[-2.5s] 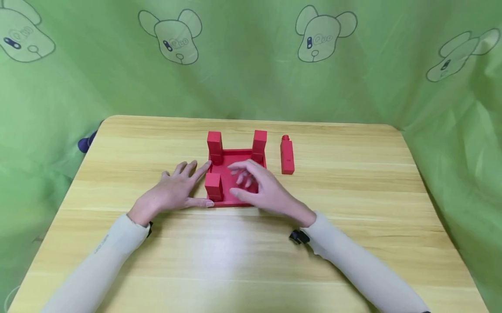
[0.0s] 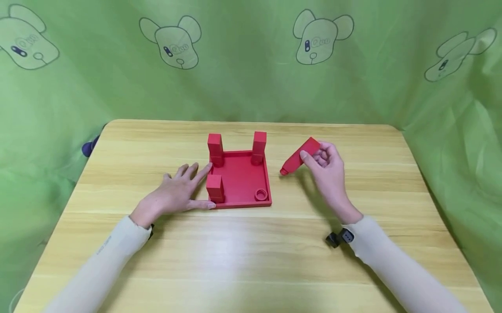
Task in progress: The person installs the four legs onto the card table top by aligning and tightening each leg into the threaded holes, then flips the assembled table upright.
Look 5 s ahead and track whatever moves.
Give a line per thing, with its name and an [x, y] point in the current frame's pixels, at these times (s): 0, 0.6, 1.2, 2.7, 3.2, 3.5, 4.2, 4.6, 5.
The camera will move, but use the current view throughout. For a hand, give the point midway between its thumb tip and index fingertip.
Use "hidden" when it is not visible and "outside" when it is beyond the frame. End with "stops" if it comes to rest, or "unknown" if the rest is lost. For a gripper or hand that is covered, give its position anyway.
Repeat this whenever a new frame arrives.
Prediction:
red table leg: [300, 156] [281, 175] [266, 184] stops
right hand: [318, 149] [298, 167] [279, 180] [276, 187] stops

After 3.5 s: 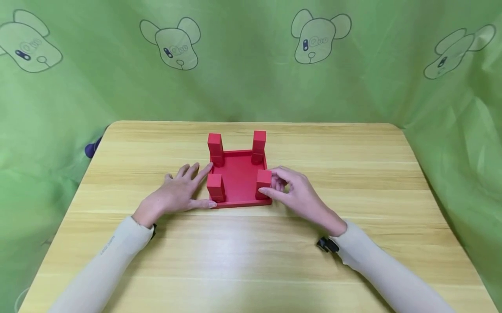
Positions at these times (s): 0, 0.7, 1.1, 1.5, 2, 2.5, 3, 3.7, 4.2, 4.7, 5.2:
right hand: [275, 187] [272, 185] [274, 184] [273, 185] [276, 188] [277, 187] [276, 187] [279, 183] [288, 170] [280, 167] [280, 166]

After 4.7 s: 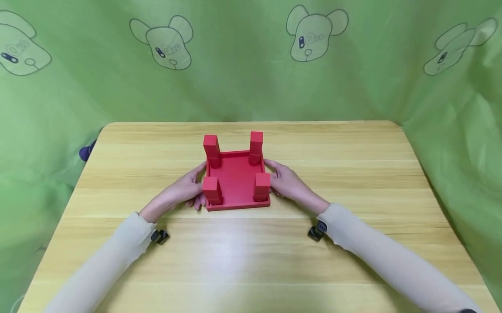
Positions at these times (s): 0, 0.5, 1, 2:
red square table top: [237, 180] [237, 178] [236, 159] [249, 158]
red table leg: [261, 187] [262, 190] [264, 198] [270, 201]
red table leg: [212, 190] [212, 192] [210, 199] [224, 198]
left hand: [223, 170] [225, 169] [219, 153] [224, 156]
right hand: [278, 167] [278, 167] [280, 157] [296, 158]

